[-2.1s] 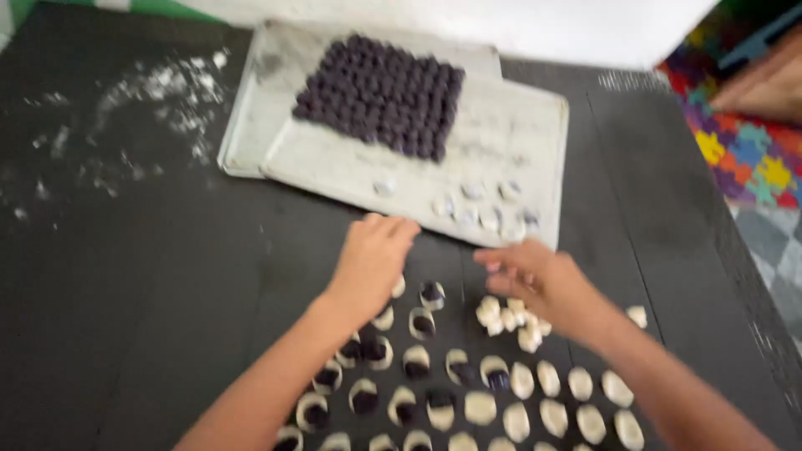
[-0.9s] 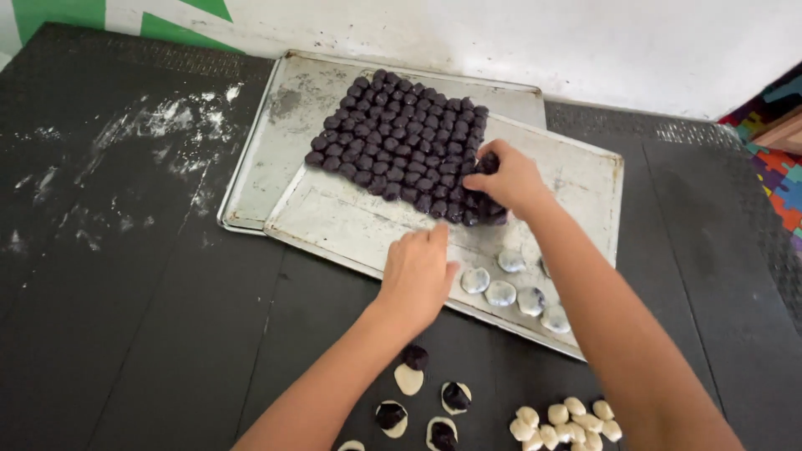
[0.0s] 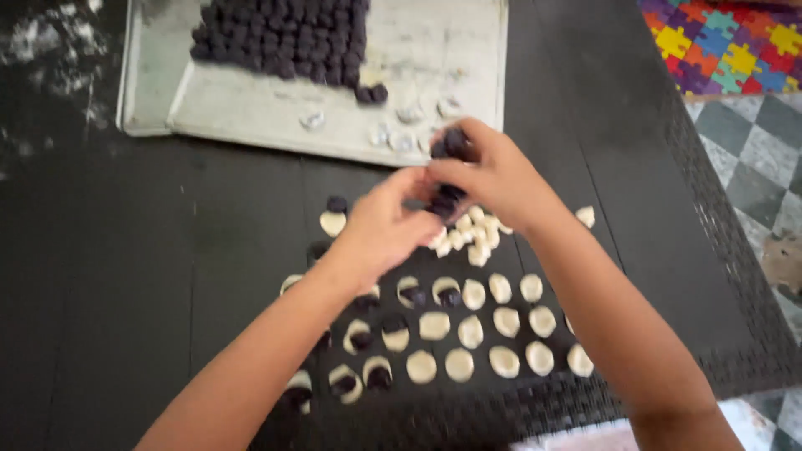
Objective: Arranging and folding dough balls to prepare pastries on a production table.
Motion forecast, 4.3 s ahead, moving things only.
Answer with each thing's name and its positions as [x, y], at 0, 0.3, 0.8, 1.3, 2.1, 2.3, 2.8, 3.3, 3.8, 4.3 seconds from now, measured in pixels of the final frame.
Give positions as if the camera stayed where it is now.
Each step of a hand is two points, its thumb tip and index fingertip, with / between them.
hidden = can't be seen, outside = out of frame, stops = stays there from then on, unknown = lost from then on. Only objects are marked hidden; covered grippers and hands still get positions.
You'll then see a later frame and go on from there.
bunch of purple filling balls: [449, 175] [524, 338] [529, 371] [440, 384] hidden hidden hidden hidden hidden hidden
left hand: [437, 223]/[439, 182] [497, 346]/[489, 311] [444, 369]/[445, 335] [442, 371]/[436, 340] [480, 348]/[479, 332] [499, 303]/[492, 301] [480, 303]/[482, 294] [555, 297]/[555, 305] [506, 299]/[520, 287] [474, 353]/[475, 346]
right hand: [419, 170]/[431, 148] [507, 308]/[503, 279] [544, 352]/[522, 327] [450, 346]/[448, 342] [517, 360]/[519, 338] [506, 323]/[510, 303] [565, 303]/[566, 289] [609, 304]/[613, 294] [531, 350]/[539, 333] [481, 350]/[485, 344]

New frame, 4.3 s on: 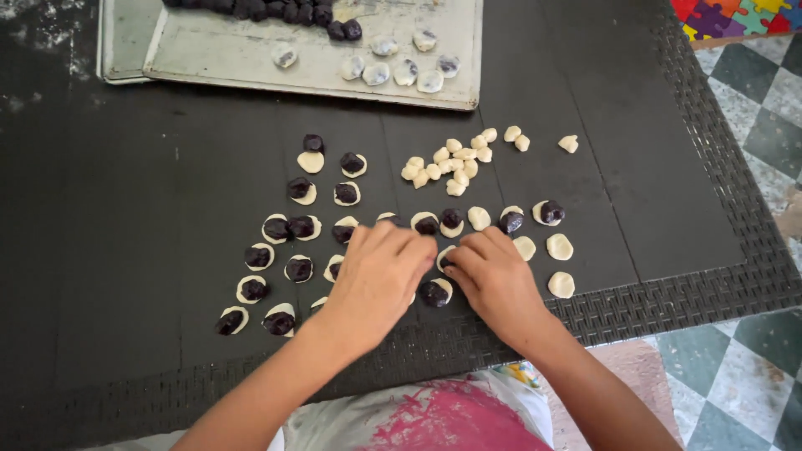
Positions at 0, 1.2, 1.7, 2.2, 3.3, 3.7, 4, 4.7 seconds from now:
pair of purple filling balls: [345, 30] [345, 30] [405, 112] [484, 218] hidden hidden hidden hidden
left hand: [431, 257]/[433, 253] [276, 115]/[281, 105] [286, 159]/[292, 146] [333, 266]/[343, 251] [227, 109]/[236, 102] [284, 66]/[286, 66] [285, 90]/[288, 80] [305, 16]/[301, 12]
right hand: [447, 265]/[451, 259] [369, 42]/[356, 33] [422, 79]/[421, 86] [492, 221]/[486, 215] [393, 45]/[391, 35] outside outside outside

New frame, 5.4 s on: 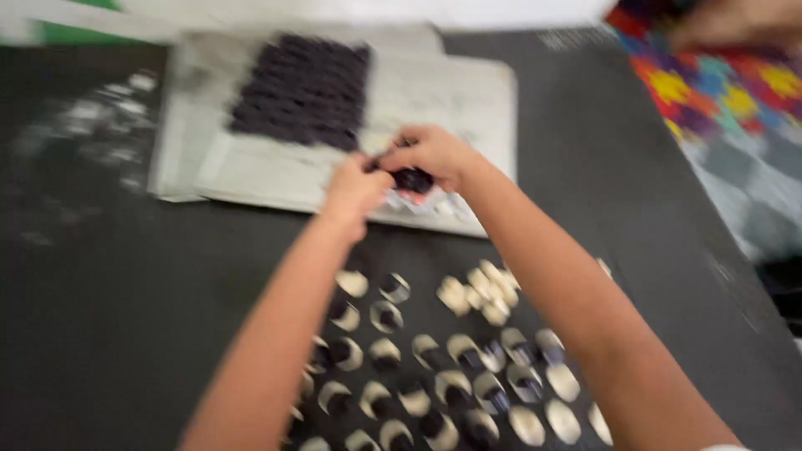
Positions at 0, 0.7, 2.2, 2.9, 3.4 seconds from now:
bunch of purple filling balls: [409, 177] [704, 374] [684, 364] stops
left hand: [386, 179]/[384, 164] [636, 387]/[641, 361] [668, 347]/[664, 338] [614, 439]/[607, 443] outside
right hand: [382, 164]/[389, 155] [682, 389]/[690, 354] [652, 411]/[664, 399] [710, 410]/[714, 400] outside/[584, 447]

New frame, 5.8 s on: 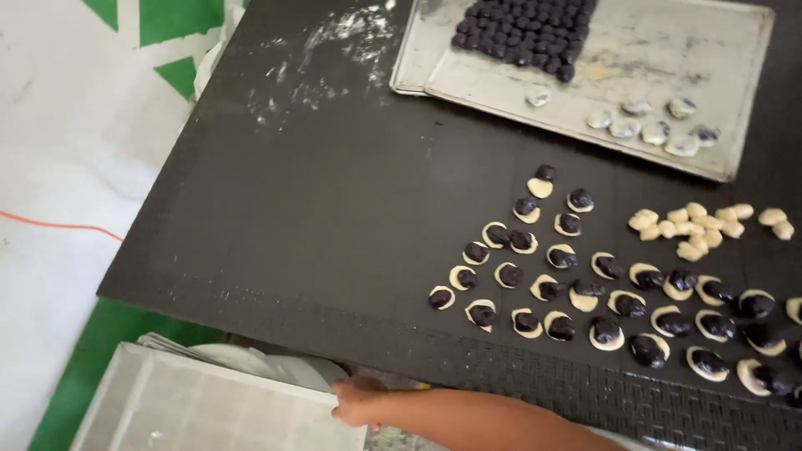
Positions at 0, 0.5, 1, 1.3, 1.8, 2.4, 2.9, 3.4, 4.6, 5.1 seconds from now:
empty metal baking tray: [219, 413] [216, 423] [150, 414] [199, 290] [283, 177] [304, 159] stops
dough round with purple filling: [440, 298] [440, 298] [440, 298] [440, 298] [440, 298] [447, 297] [445, 305] [426, 307] [411, 313] [413, 311]
right hand: [334, 413]/[343, 402] [332, 422]/[341, 418] [295, 346]/[283, 336] [350, 161]/[341, 149] [490, 219]/[477, 214] [438, 283]/[434, 279] [442, 315]/[432, 295] [417, 330]/[410, 300] [402, 320]/[401, 307] [395, 301]/[401, 284]

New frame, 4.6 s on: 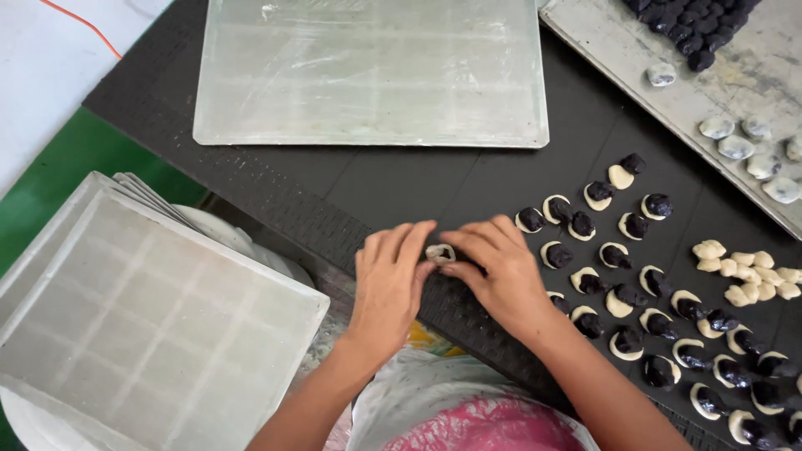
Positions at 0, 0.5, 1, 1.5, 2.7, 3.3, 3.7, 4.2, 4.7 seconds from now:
dough round with purple filling: hidden hidden hidden hidden [512, 241] [507, 247] [514, 217] [489, 215] [474, 206]
left hand: [432, 261]/[431, 226] [431, 255]/[433, 226] [446, 249]/[456, 249] [418, 248]/[432, 215] [524, 254]/[512, 241] [517, 260]/[516, 233] [522, 208]/[518, 204] [488, 203]/[488, 202] [464, 211]/[475, 175]
right hand: [444, 260]/[449, 246] [443, 238]/[455, 222] [478, 218]/[478, 197] [459, 202]/[455, 181] [519, 236]/[514, 232] [510, 253]/[515, 241] [507, 226]/[519, 200] [496, 217]/[497, 206] [470, 209]/[474, 208]

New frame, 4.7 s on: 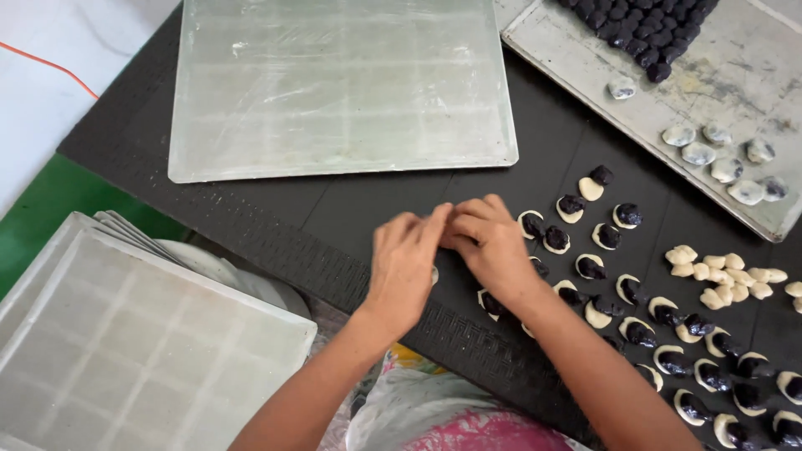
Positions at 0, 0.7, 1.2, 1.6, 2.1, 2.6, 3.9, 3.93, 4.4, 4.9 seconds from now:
dough round with purple filling: [508, 237] [508, 237] [508, 237] [509, 234] [499, 238] [413, 225] [379, 239] stops
left hand: [435, 239]/[443, 204] [393, 231]/[391, 190] [502, 239]/[501, 218] [517, 252]/[513, 222] [504, 250]/[504, 230] [410, 207]/[421, 206] [326, 246]/[318, 211] [316, 244]/[304, 206] [457, 219]/[459, 205] [537, 235]/[534, 216]
right hand: [442, 236]/[446, 235] [400, 210]/[408, 156] [511, 202]/[508, 189] [517, 239]/[518, 240] [505, 241]/[507, 232] [414, 223]/[408, 211] [330, 220]/[342, 182] [317, 221]/[327, 172] [461, 185]/[464, 168] [541, 233]/[542, 228]

